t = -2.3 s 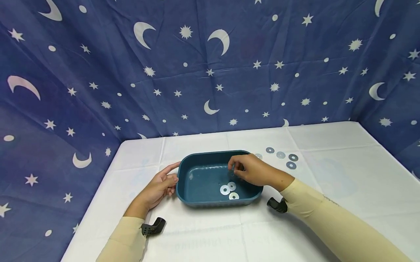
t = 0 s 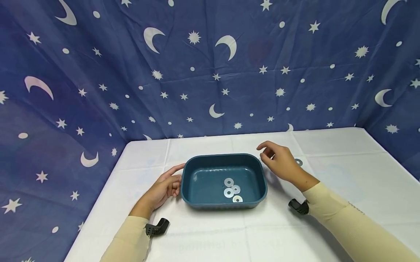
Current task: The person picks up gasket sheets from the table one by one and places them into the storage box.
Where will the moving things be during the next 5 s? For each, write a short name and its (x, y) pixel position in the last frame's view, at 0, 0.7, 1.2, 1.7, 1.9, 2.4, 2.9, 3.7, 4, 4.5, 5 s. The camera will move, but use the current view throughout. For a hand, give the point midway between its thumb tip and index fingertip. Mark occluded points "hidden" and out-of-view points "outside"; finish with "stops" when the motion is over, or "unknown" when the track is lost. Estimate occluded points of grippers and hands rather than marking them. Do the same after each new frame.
round metal washer gasket: (263, 160) (263, 160) (262, 160) (263, 159) (263, 159) (263, 159) (263, 159) (267, 162) (268, 159) (257, 158) (246, 161)
right hand: (258, 152) (264, 156) (261, 158) (261, 160) (261, 160) (262, 160) (264, 159) (269, 159) (268, 158) (258, 157) (246, 159)

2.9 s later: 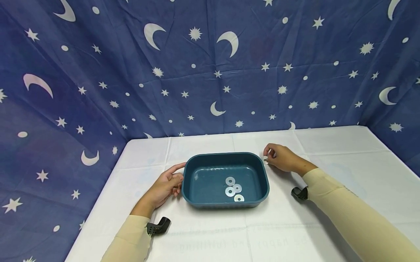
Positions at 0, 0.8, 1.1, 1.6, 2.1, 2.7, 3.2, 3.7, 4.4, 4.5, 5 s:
round metal washer gasket: (265, 158) (269, 161) (270, 158) (259, 157) (248, 160) (242, 170) (239, 176) stops
right hand: (266, 158) (270, 159) (270, 157) (260, 156) (248, 158) (239, 170) (236, 174) (237, 175) (235, 173) (235, 169) (257, 157)

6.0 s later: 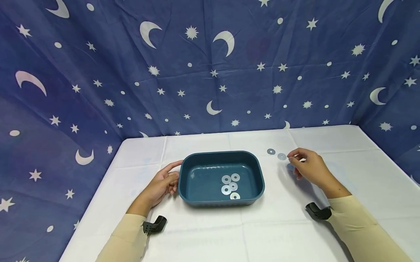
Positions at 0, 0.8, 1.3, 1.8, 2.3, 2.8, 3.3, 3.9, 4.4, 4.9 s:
round metal washer gasket: (291, 167) (292, 166) (292, 166) (292, 167) (292, 167) (292, 168) (292, 169) (291, 169) (289, 172) (283, 172)
right hand: (288, 158) (290, 164) (290, 166) (290, 167) (291, 169) (292, 169) (292, 171) (291, 169) (288, 169) (283, 170)

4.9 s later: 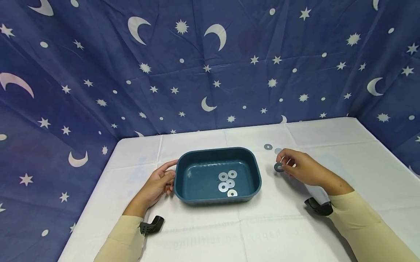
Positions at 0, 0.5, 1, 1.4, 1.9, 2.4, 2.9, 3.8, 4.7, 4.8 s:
round metal washer gasket: (279, 167) (270, 167) (254, 167) (240, 170) (225, 178) (217, 183) (215, 186) stops
right hand: (279, 165) (271, 166) (252, 165) (238, 168) (223, 177) (214, 181) (212, 183) (213, 183) (216, 183) (221, 180)

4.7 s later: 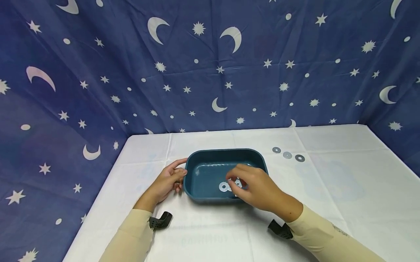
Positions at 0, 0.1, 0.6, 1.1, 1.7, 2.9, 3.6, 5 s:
right hand: (227, 182) (232, 180) (255, 167) (274, 154) (287, 150) (298, 155) (299, 158) (300, 162)

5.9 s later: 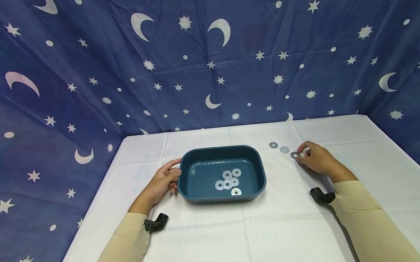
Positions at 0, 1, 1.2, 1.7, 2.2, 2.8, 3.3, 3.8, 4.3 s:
round metal washer gasket: (295, 155) (295, 156) (295, 157) (294, 157) (291, 158) (284, 157) (275, 160) (264, 167) (250, 171)
right hand: (296, 155) (295, 157) (295, 158) (293, 158) (290, 156) (284, 156) (274, 160) (264, 166) (250, 170)

